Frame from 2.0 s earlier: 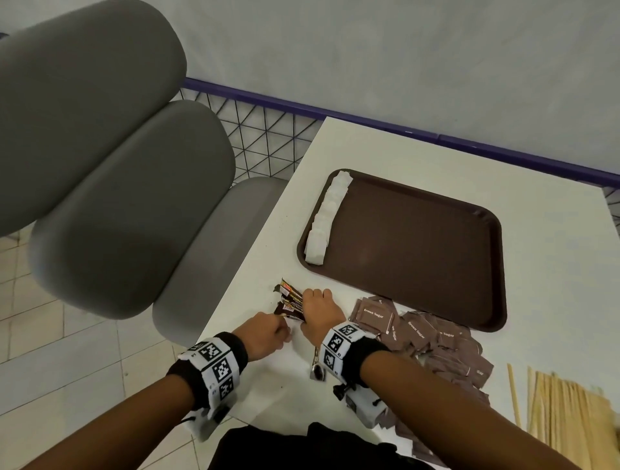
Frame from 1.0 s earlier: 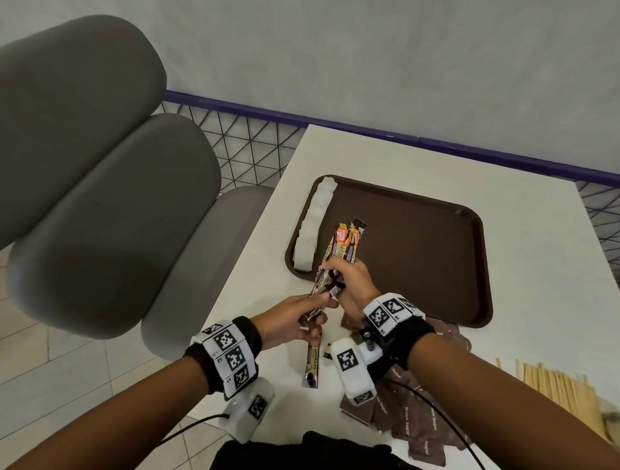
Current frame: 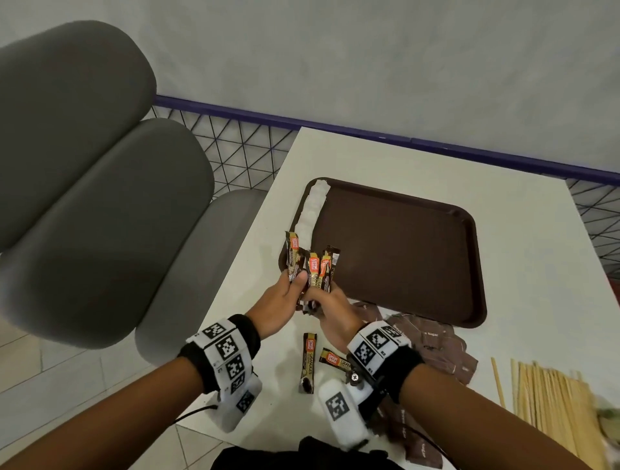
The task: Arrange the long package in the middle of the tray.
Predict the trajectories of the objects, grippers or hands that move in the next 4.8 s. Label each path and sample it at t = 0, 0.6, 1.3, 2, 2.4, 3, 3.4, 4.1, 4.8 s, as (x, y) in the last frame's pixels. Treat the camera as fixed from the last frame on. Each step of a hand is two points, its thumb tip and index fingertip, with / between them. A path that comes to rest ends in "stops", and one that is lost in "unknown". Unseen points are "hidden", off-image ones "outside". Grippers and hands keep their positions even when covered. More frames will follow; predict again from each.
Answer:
bunch of long coffee sachets: (316, 276) (321, 276) (312, 284) (304, 278) (311, 281) (280, 248) (260, 234) (252, 235) (264, 235)
long coffee sachet: (293, 256) (301, 261) (300, 252) (292, 240) (305, 238) (356, 189) (353, 193) stops
left hand: (309, 269)/(310, 263) (317, 261)/(323, 262) (321, 272)/(316, 261) (321, 277)/(322, 263) (326, 279)/(325, 260) (297, 243)/(293, 239) (280, 231)/(276, 231) (273, 227)/(266, 231) (279, 231)/(278, 227)
right hand: (302, 296)/(296, 278) (300, 294)/(300, 274) (293, 301)/(301, 274) (301, 313)/(297, 287) (320, 236)/(314, 241) (363, 205)/(358, 196) (361, 200)/(365, 195) (361, 199)/(370, 192) (344, 211)/(345, 202)

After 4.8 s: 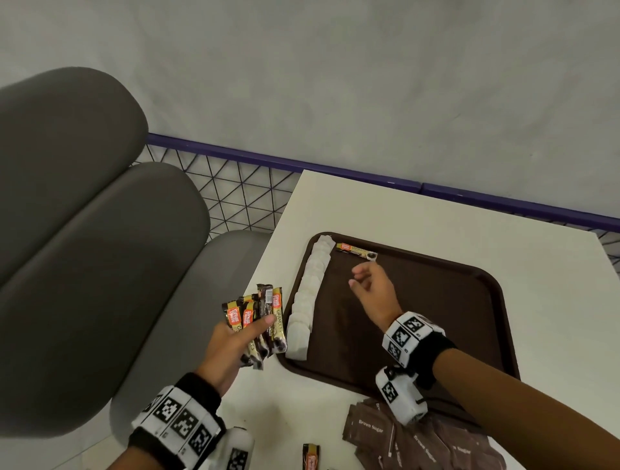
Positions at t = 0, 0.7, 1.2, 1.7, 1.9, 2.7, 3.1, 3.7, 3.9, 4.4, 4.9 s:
bunch of long coffee sachets: (256, 324) (266, 327) (256, 328) (251, 320) (250, 317) (264, 318) (260, 327) (255, 322) (260, 320) (243, 318) (243, 316)
long coffee sachet: hidden (299, 319) (364, 272) (352, 260) stops
long coffee sachet: hidden hidden hidden hidden hidden hidden (294, 301) (304, 313) (307, 313) (354, 269) (351, 268)
left hand: (275, 320)/(274, 310) (288, 321)/(288, 311) (279, 319)/(283, 318) (282, 314)/(278, 313) (279, 313)/(275, 309) (281, 308)/(286, 305) (281, 312)/(282, 308) (276, 309)/(276, 307) (281, 306)/(280, 302) (264, 306)/(265, 299) (261, 306)/(264, 297)
right hand: (351, 281)/(353, 272) (308, 339)/(314, 333) (381, 285)/(380, 282) (369, 265)/(371, 263) (369, 264)/(375, 261) (291, 320)/(296, 317) (306, 325)/(312, 325) (320, 321)/(324, 308) (330, 322)/(327, 315) (373, 277)/(371, 277) (369, 276)/(371, 272)

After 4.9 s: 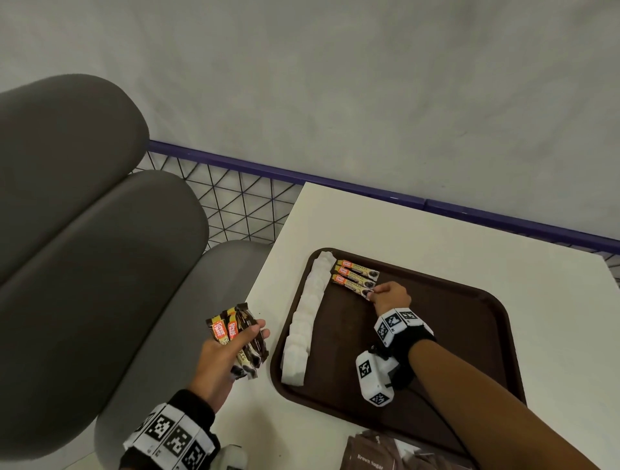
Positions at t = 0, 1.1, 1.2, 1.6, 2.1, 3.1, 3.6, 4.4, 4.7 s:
bunch of long coffee sachets: (238, 338) (260, 344) (260, 345) (252, 336) (247, 343) (242, 348) (256, 344) (238, 345) (237, 345)
long coffee sachet: hidden (280, 327) (280, 325) (298, 326) (334, 307) (349, 298) stops
long coffee sachet: hidden hidden hidden hidden hidden hidden (275, 345) (312, 312) (347, 309)
left hand: (258, 328)/(261, 319) (281, 337)/(280, 326) (283, 336)/(281, 326) (275, 326)/(275, 323) (272, 332)/(271, 330) (264, 338)/(265, 335) (274, 335)/(275, 337) (262, 325)/(261, 327) (263, 322)/(254, 337)
right hand: (370, 295)/(373, 291) (281, 357)/(288, 348) (287, 349)/(292, 344) (318, 326)/(310, 331) (357, 315)/(354, 317) (370, 299)/(380, 298) (345, 306)/(349, 307) (330, 322)/(332, 320) (366, 312)/(366, 310)

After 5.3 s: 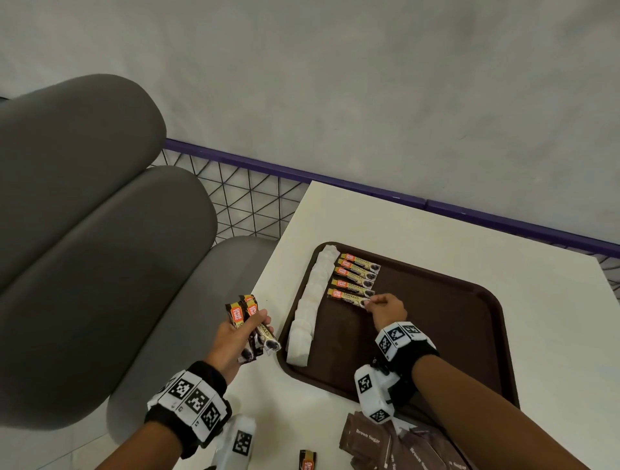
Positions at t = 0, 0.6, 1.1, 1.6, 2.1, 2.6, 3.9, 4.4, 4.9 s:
bunch of long coffee sachets: (251, 327) (257, 325) (257, 320) (257, 321) (269, 326) (256, 328) (263, 324) (255, 332) (258, 339)
long coffee sachet: hidden hidden (275, 322) (288, 322) (336, 300) (345, 308) stops
long coffee sachet: hidden hidden hidden hidden hidden hidden (279, 315) (303, 330) (345, 310)
left hand: (266, 312)/(269, 315) (275, 315)/(272, 310) (280, 311)/(272, 305) (282, 309)/(275, 300) (285, 312)/(286, 313) (275, 315)/(277, 319) (285, 315)/(281, 307) (280, 318)/(278, 309) (282, 316)/(278, 323)
right hand: (367, 303)/(371, 301) (362, 297)/(366, 297) (284, 341)/(291, 338) (301, 337)/(303, 338) (359, 311)/(354, 310) (365, 309)/(365, 311) (283, 340)/(292, 338) (320, 355)/(324, 343) (365, 315)/(365, 322)

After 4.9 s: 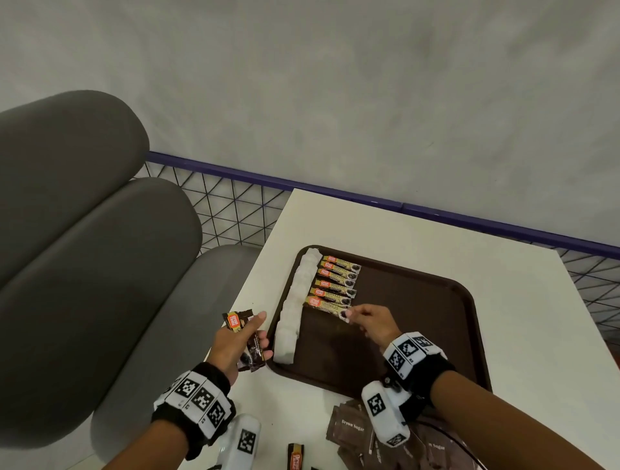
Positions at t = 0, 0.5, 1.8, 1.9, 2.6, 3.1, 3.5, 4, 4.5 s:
bunch of long coffee sachets: (244, 338) (239, 338) (232, 336) (231, 336) (223, 343) (232, 341) (243, 337) (253, 335) hidden
long coffee sachet: hidden hidden (278, 314) (281, 318) (324, 327) stops
long coffee sachet: hidden hidden hidden hidden hidden hidden (249, 330) (262, 321) (280, 329)
left hand: (267, 315)/(264, 323) (252, 325)/(260, 316) (254, 311)/(260, 308) (253, 309)/(260, 309) (248, 316)/(239, 320) (248, 333)/(246, 328) (253, 330)/(258, 322) (263, 323)/(268, 310) (257, 316)/(265, 317)
right hand: (346, 311)/(347, 318) (344, 315)/(346, 316) (287, 325)/(295, 318) (291, 328)/(298, 318) (339, 330)/(339, 328) (335, 324)/(344, 322) (337, 317)/(346, 310) (269, 342)/(274, 336) (302, 339)/(302, 331)

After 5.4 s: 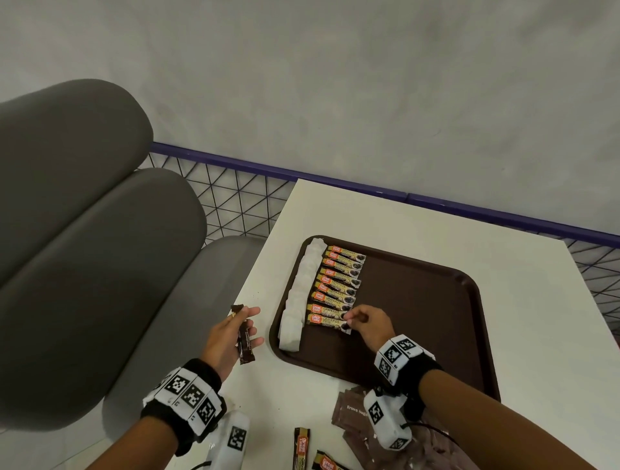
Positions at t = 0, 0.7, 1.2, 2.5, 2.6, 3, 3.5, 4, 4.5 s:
long coffee sachet: (243, 334) (262, 320) (282, 311) (327, 333) stops
long coffee sachet: (301, 453) (301, 453) (301, 453) (301, 453) (301, 453) (301, 453) (293, 457) (290, 408) (277, 398)
long coffee sachet: (329, 462) (329, 462) (329, 462) (329, 462) (329, 462) (329, 462) outside (345, 406) (316, 383)
left hand: (249, 307)/(262, 309) (263, 306)/(266, 299) (264, 315)/(274, 303) (265, 340)/(267, 331) (268, 346)/(270, 338) (296, 409)/(299, 401) (304, 446)/(304, 438) (307, 376)/(313, 386) (298, 368)/(297, 380)
right hand: (345, 325)/(343, 323) (315, 309)/(313, 312) (299, 313)/(301, 307) (350, 332)/(350, 332) (349, 335)/(353, 331) (349, 389)/(341, 387) outside (334, 405)/(340, 394) (331, 384)/(332, 382)

